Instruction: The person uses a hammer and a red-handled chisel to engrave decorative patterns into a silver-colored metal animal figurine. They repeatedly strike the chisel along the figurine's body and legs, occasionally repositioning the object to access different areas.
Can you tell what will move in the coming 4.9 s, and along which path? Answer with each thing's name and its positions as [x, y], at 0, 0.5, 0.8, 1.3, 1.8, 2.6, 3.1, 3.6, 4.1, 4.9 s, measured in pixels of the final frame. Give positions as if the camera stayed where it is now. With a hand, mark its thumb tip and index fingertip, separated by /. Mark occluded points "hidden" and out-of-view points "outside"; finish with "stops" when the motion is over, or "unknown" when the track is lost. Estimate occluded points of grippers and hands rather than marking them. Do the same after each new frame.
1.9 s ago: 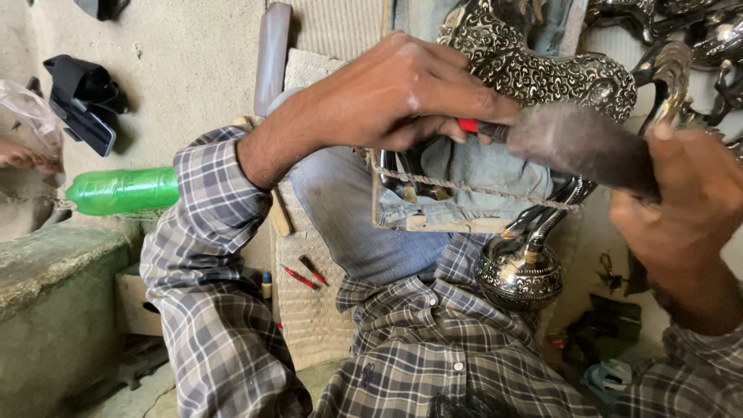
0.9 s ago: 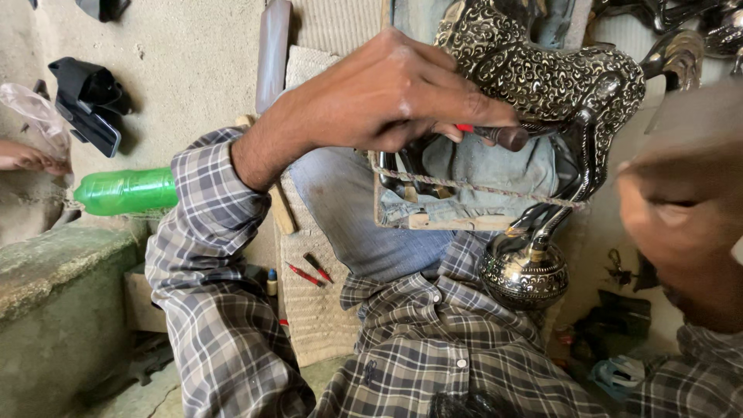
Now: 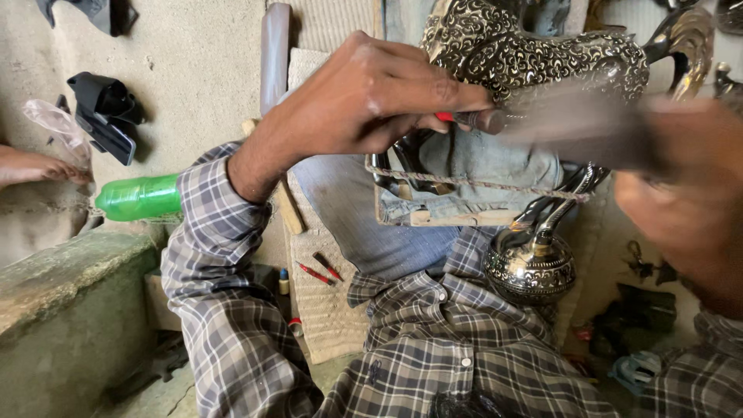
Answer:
red-handled chisel: [464, 118] [446, 117] [443, 115] [435, 108] [433, 105] [413, 97] [396, 99] [389, 95] [325, 96] [358, 117]
dark wooden mallet: [592, 130] [572, 120] [612, 107] [549, 108] [611, 77] [557, 58] [523, 53] [527, 37] [513, 26] [503, 38]
left hand: [431, 116]/[475, 98] [403, 104]/[456, 98] [404, 109]/[454, 96] [409, 109]/[446, 92] [411, 111]/[444, 85] [403, 112]/[424, 69] [393, 107]/[410, 63] [378, 107]/[399, 63] [349, 109]/[314, 57] [364, 130]/[350, 79]
right hand: [622, 166]/[640, 114] [611, 158]/[645, 91] [616, 151]/[629, 86] [628, 135]/[625, 82] [613, 131]/[655, 58] [616, 109]/[589, 35] [615, 101]/[576, 28] [582, 86]/outside [586, 95]/outside [553, 115]/[566, 5]

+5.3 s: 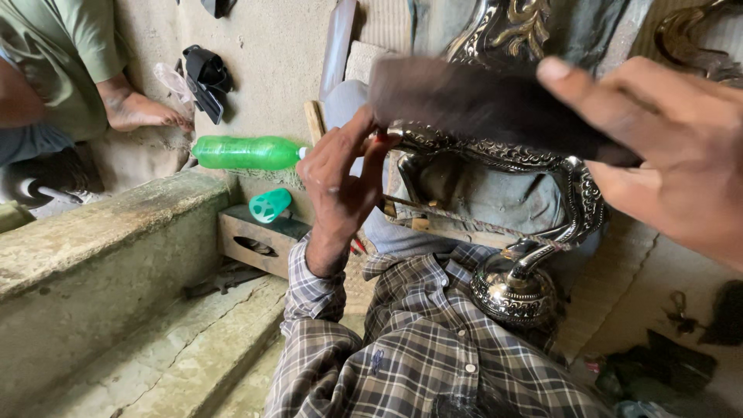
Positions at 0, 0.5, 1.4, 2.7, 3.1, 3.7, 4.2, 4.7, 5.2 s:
red-handled chisel: [381, 135] [380, 139] [375, 145] hidden hidden [372, 158] [372, 162] [372, 165] [377, 172]
dark wooden mallet: [505, 108] [506, 77] [491, 90] [480, 132] [481, 138] [476, 126] [487, 88] [477, 110] [475, 132]
left hand: [387, 136]/[377, 103] [386, 143]/[374, 110] [381, 148]/[368, 115] [374, 158]/[358, 132] [379, 158]/[359, 132] [380, 161]/[358, 131] [378, 167]/[359, 137] [380, 169]/[362, 137] [381, 172]/[364, 143]
right hand: [595, 158]/[549, 74] [603, 145]/[543, 70] [595, 136]/[534, 75] [594, 147]/[509, 95] [589, 148]/[513, 99] [586, 149]/[508, 99] [596, 159]/[522, 91] [586, 155]/[509, 92] [600, 146]/[515, 98]

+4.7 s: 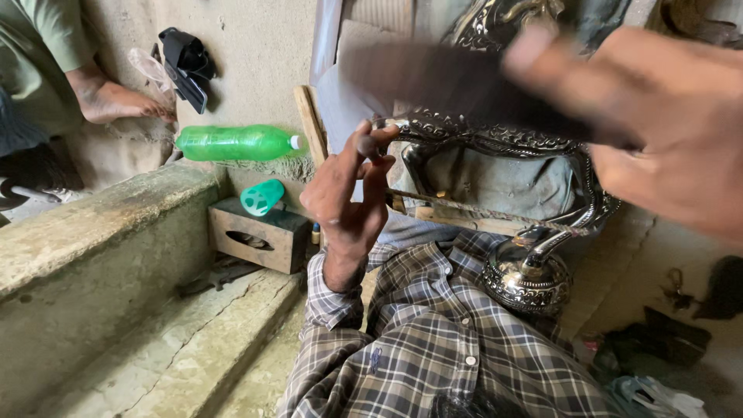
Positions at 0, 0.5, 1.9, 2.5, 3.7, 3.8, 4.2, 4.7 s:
red-handled chisel: [371, 152] [376, 159] [374, 158] [380, 135] [371, 161] [377, 166] [375, 160] [390, 155]
dark wooden mallet: [482, 91] [478, 114] [505, 57] [523, 140] [565, 94] [485, 104] [482, 117] [510, 86]
engraved metal horse figurine: [511, 139] [511, 139] [511, 139] [551, 105] [523, 107] stops
left hand: [378, 156]/[360, 123] [379, 159]/[362, 130] [390, 169]/[364, 136] [387, 152]/[372, 108] [390, 170]/[360, 136] [392, 170]/[365, 141] [394, 169]/[362, 130] [405, 172]/[383, 128]
right hand: [593, 135]/[518, 70] [608, 126]/[522, 77] [600, 129]/[505, 73] [514, 214]/[512, 127] [584, 162]/[552, 90] [592, 162]/[520, 118] [591, 160]/[525, 98] [570, 162]/[524, 75]

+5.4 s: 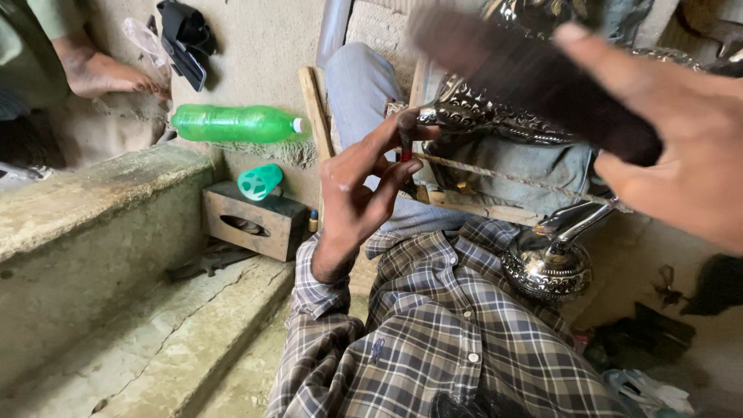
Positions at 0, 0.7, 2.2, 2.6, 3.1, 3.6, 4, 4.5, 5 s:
red-handled chisel: [406, 139] [408, 147] [559, 92] [559, 104] [561, 99] [558, 122] [557, 129] [554, 134] [549, 131]
dark wooden mallet: [536, 84] [534, 111] outside outside outside outside outside outside outside
left hand: [415, 163]/[407, 106] [413, 166]/[406, 108] [540, 130]/[589, 53] [548, 139]/[602, 67] [547, 138]/[599, 62] [539, 148]/[607, 85] [530, 154]/[602, 97] [531, 162]/[607, 110] [525, 161]/[596, 111]
right hand: [593, 147]/[549, 48] [628, 166]/[572, 87] outside outside outside outside outside outside [741, 239]/outside

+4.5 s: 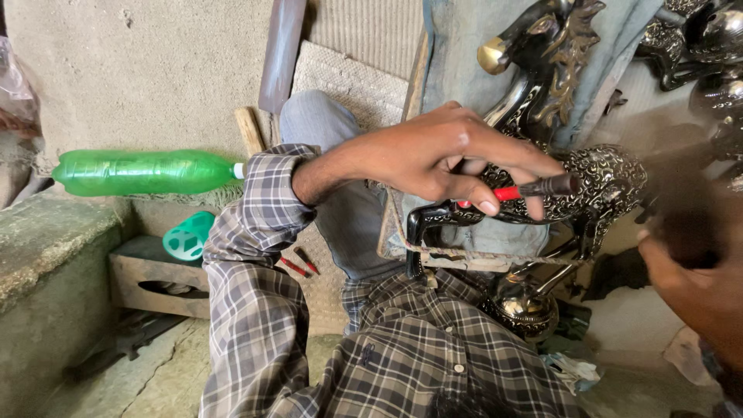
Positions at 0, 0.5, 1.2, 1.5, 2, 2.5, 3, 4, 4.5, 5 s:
red-handled chisel: [517, 192] [511, 188] [511, 197] [513, 191] [513, 203] [511, 211] [507, 211] [497, 219] [488, 177] [494, 192]
dark wooden mallet: [679, 197] [667, 199] [641, 192] [687, 177] [729, 260] [715, 226] [662, 216] [708, 267] [696, 206] [660, 272]
left hand: [498, 215]/[559, 174] [491, 213]/[551, 175] [486, 215]/[547, 184] [493, 215]/[555, 175] [489, 220]/[544, 195] [486, 225]/[541, 203] [481, 227]/[537, 207] [472, 225]/[525, 211] [480, 193]/[525, 172] [473, 212]/[530, 180]
right hand: [654, 237]/[666, 212] [627, 250]/[646, 229] [642, 242]/[661, 222] [625, 238]/[641, 236] [673, 252]/[684, 257] [647, 258]/[661, 252] [656, 258]/[674, 235] [645, 259]/[658, 261] [627, 285]/[634, 249] [599, 272]/[644, 249]

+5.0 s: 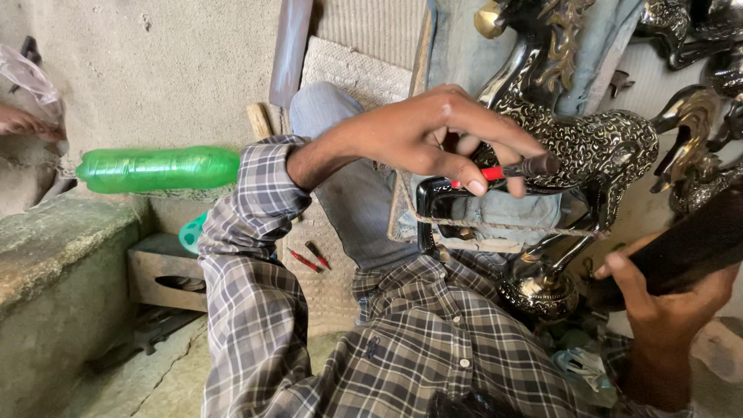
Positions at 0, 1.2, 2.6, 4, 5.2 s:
red-handled chisel: [503, 172] [506, 192] [495, 194] [481, 200] [418, 332]
dark wooden mallet: [679, 253] [622, 209] [597, 221] [642, 244] [638, 201]
left hand: [482, 193]/[539, 156] [481, 206]/[539, 185] [475, 206]/[534, 185] [461, 211]/[519, 193] [369, 375]/[402, 372]
right hand: [615, 256]/[661, 232] [639, 250]/[654, 244] [599, 254]/[624, 243] [572, 269]/[639, 236] [568, 255]/[661, 217]

